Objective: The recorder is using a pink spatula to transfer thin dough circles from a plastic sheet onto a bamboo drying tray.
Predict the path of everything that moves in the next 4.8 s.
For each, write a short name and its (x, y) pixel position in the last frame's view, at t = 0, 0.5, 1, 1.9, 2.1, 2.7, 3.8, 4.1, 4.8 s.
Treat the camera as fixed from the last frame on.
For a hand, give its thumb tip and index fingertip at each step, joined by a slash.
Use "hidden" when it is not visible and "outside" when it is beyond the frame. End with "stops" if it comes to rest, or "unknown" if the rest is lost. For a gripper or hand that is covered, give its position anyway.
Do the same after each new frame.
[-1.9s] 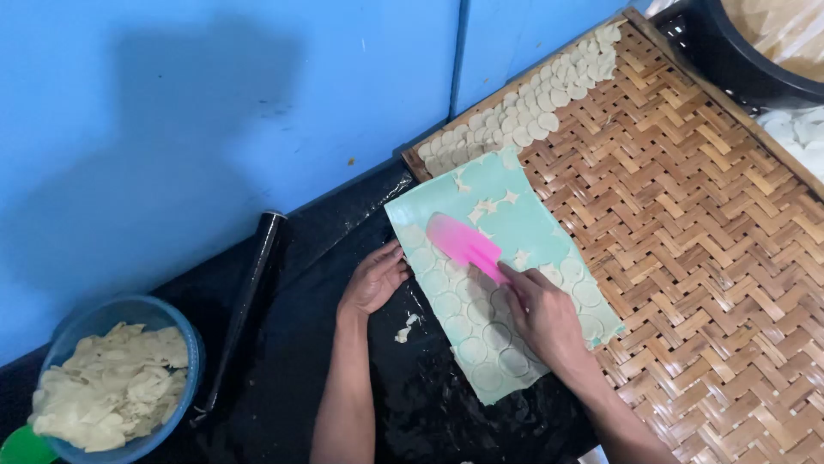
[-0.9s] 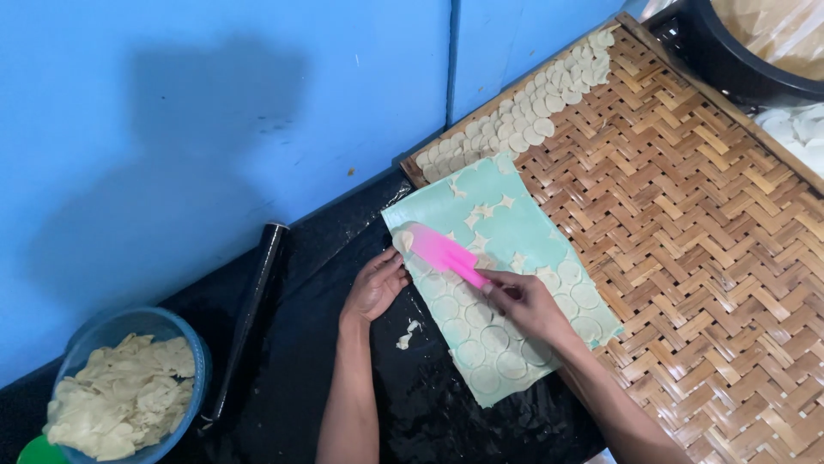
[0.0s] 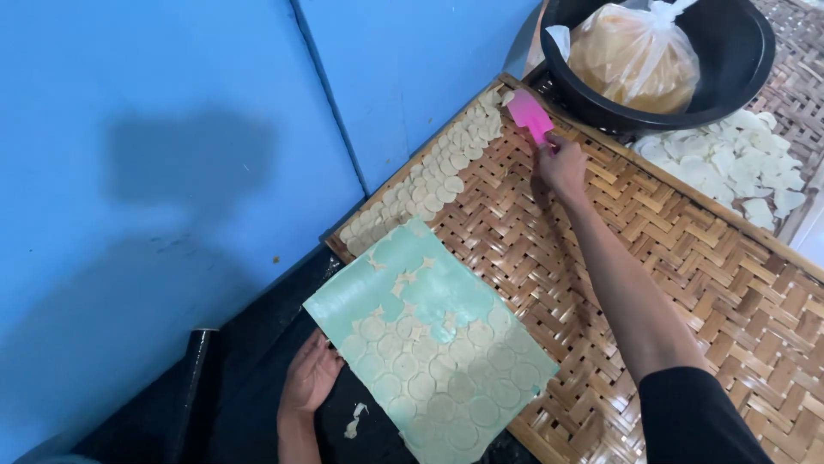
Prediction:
pink spatula: (530, 116) (526, 103) (531, 106) (395, 350) (395, 347) (392, 348) (527, 142) (530, 106) (534, 112)
thin dough circle: (354, 345) (354, 345) (354, 345) (354, 345) (354, 345) (353, 347) (499, 123) (508, 87) (501, 106)
right hand: (543, 145)/(547, 135) (537, 127)/(539, 118) (548, 152)/(548, 124) (443, 386)/(432, 360) (442, 384)/(430, 359) (443, 375)/(428, 354) (541, 176)/(544, 164) (541, 135)/(545, 127) (552, 154)/(552, 132)

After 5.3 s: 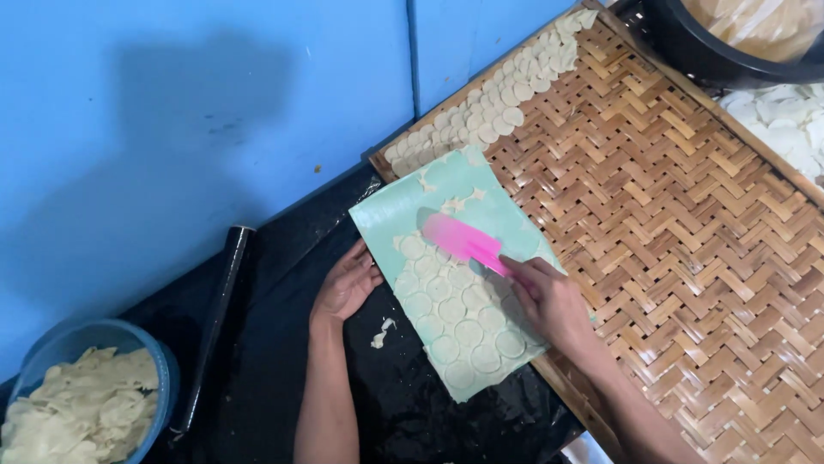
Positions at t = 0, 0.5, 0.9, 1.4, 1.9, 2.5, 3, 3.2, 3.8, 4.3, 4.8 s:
pink spatula: (465, 242) (460, 227) (488, 234) (460, 257) (459, 258) (450, 259) (451, 256) (446, 261) (583, 129) (605, 53) (621, 33)
thin dough circle: (413, 246) (413, 246) (413, 246) (413, 246) (413, 246) (410, 249) (409, 250) (404, 253) (554, 101) (582, 29) (581, 23)
right hand: (514, 284)/(503, 261) (501, 272)/(492, 247) (525, 284)/(520, 260) (499, 298)/(495, 274) (496, 295)/(492, 275) (494, 293)/(489, 276) (495, 288)/(484, 270) (493, 291)/(485, 276) (599, 174)/(603, 158) (613, 82)/(619, 77) (636, 84)/(635, 51)

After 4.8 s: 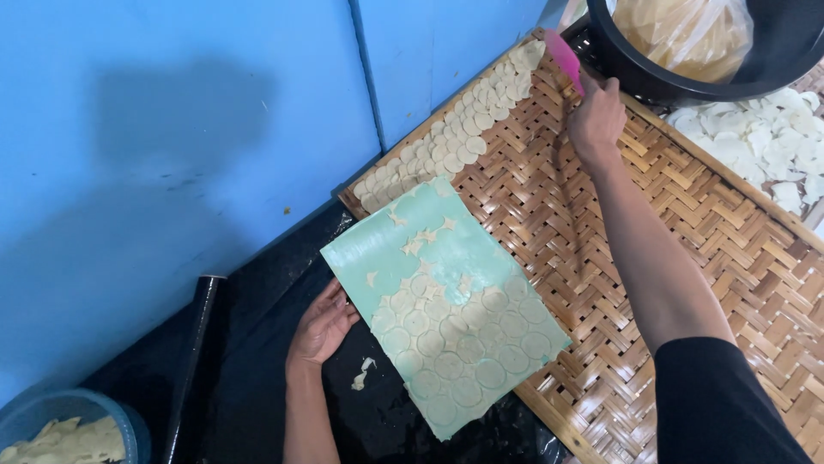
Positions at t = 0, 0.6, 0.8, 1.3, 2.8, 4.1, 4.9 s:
pink spatula: (565, 59) (451, 288) (468, 279) (523, 293) (460, 306) (468, 291) (481, 269)
right hand: (584, 105)/(580, 75) (503, 322)/(492, 302) (515, 323)/(508, 298) (563, 336)/(563, 316) (510, 342)/(499, 318) (511, 329)/(509, 307) (513, 314)/(516, 297)

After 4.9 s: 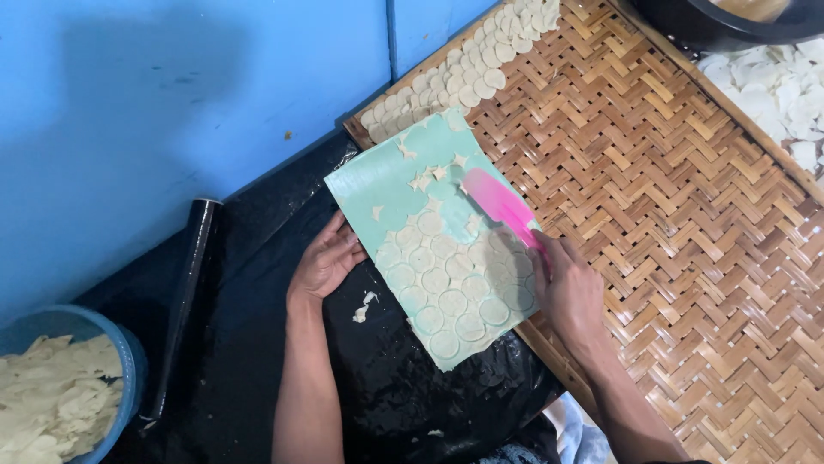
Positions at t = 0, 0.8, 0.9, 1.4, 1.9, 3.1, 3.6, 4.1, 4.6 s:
pink spatula: (502, 206) (498, 196) (502, 201) (480, 229) (475, 227) (593, 10) outside (462, 214) (458, 238)
thin dough circle: (430, 223) (430, 223) (430, 223) (430, 223) (437, 209) outside outside stops
right hand: (531, 253)/(535, 236) (530, 246)/(532, 228) (532, 249)/(536, 231) (521, 263)/(520, 250) (516, 262)/(513, 254) (608, 51)/(613, 33) (616, 59)/(635, 26) (511, 247)/(506, 227) (504, 272)/(499, 253)

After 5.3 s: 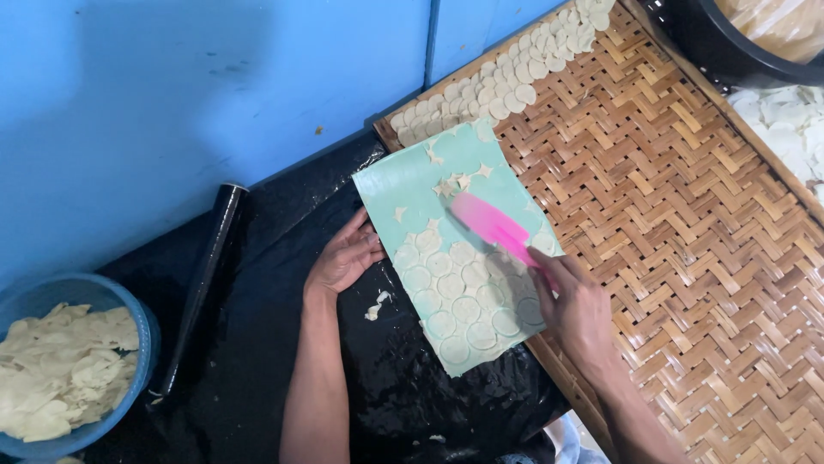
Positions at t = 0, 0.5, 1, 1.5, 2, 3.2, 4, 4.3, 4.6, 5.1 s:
pink spatula: (492, 226) (489, 223) (480, 244) (476, 237) (468, 250) (429, 226) (519, 155) (626, 84) (630, 56) (646, 36)
thin dough circle: (427, 242) (427, 242) (427, 242) (427, 242) (428, 243) (389, 219) (486, 124) (607, 52) (614, 31) (599, 22)
right hand: (534, 273)/(532, 251) (527, 270)/(524, 251) (519, 283)/(520, 267) (522, 272)/(517, 255) (510, 277)/(510, 265) (466, 258)/(464, 246) (543, 202)/(540, 193) (629, 128)/(636, 120) (635, 93)/(642, 85) (643, 104)/(658, 63)

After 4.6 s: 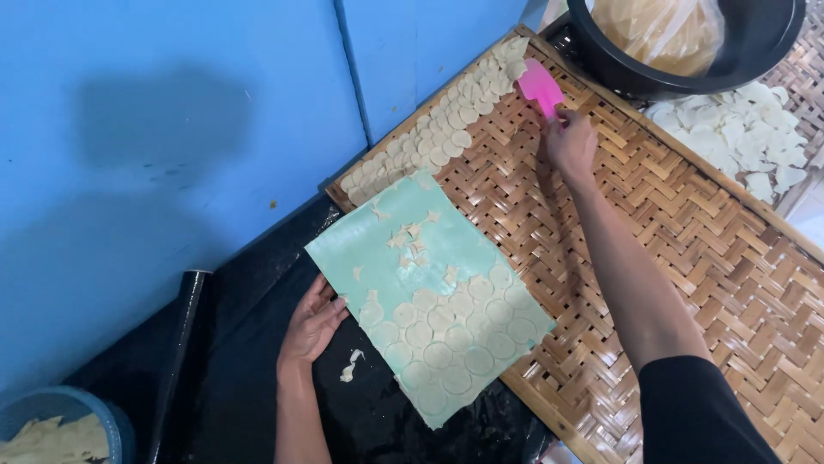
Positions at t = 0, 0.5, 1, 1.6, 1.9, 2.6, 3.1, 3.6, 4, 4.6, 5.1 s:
pink spatula: (541, 88) (547, 71) (401, 282) (401, 291) (401, 292) (399, 298) (405, 301) (487, 183) (555, 84) (554, 66) (565, 58)
thin dough circle: (519, 71) (501, 68) (501, 68) hidden hidden hidden hidden hidden hidden hidden hidden
thin dough circle: (371, 313) (371, 313) (371, 313) (371, 313) (371, 313) (371, 313) (369, 310) (453, 169) (530, 61) (525, 51) (524, 57)
right hand: (553, 119)/(558, 111) (560, 129)/(564, 92) (457, 304)/(444, 284) (455, 317)/(447, 300) (458, 317)/(449, 299) (451, 315)/(443, 299) (464, 320)/(454, 308) (528, 227)/(521, 216) (569, 122)/(565, 119) (572, 96)/(574, 88) (586, 103)/(586, 82)

